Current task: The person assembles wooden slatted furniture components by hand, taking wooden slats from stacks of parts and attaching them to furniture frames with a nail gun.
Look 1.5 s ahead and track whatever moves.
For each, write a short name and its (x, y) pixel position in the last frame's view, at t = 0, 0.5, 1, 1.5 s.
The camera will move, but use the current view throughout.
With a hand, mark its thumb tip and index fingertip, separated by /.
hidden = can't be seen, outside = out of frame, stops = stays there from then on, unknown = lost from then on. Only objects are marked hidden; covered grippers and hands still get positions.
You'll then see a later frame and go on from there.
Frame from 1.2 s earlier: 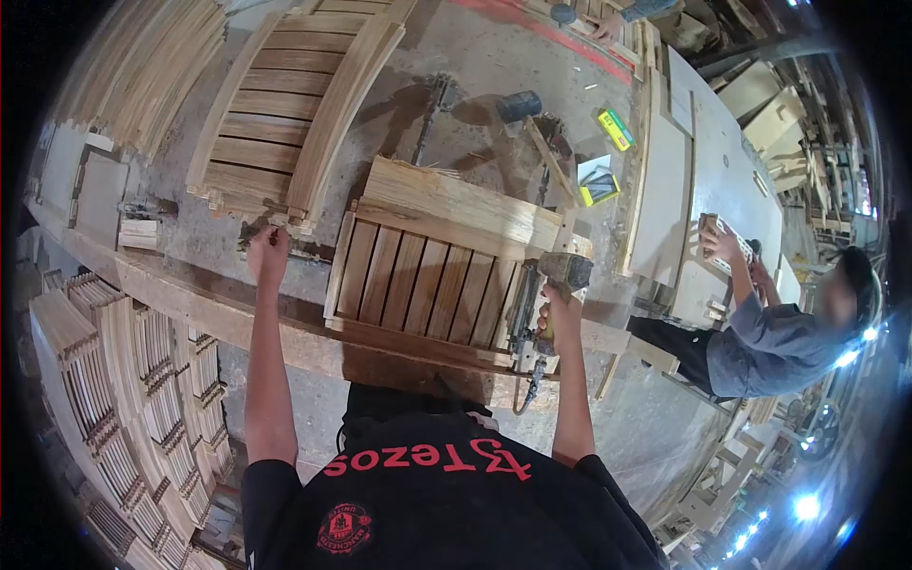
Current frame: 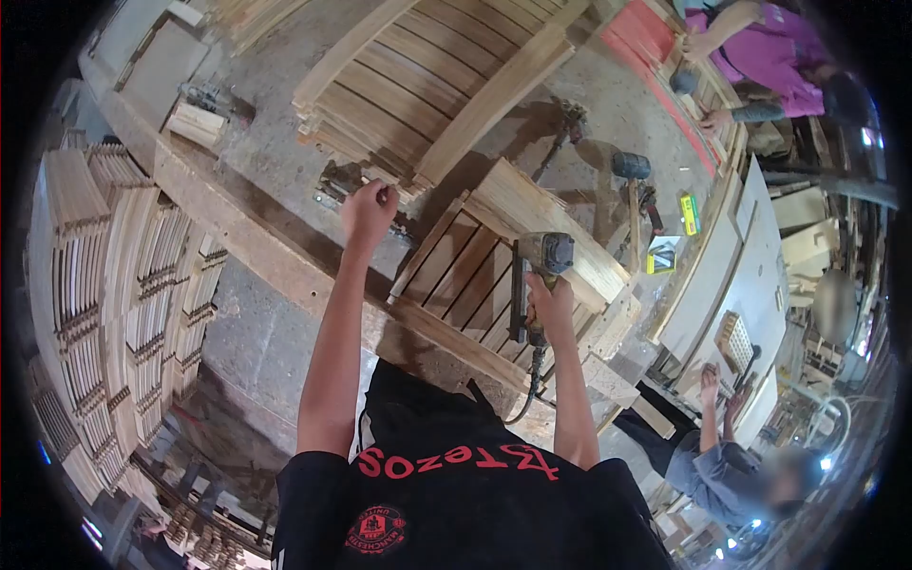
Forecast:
pneumatic nail gun: (539, 275) (528, 260) (498, 263) (410, 343)
right hand: (530, 275)/(534, 281) (525, 258)/(525, 270) (491, 265)/(493, 276) (422, 369)/(431, 327)

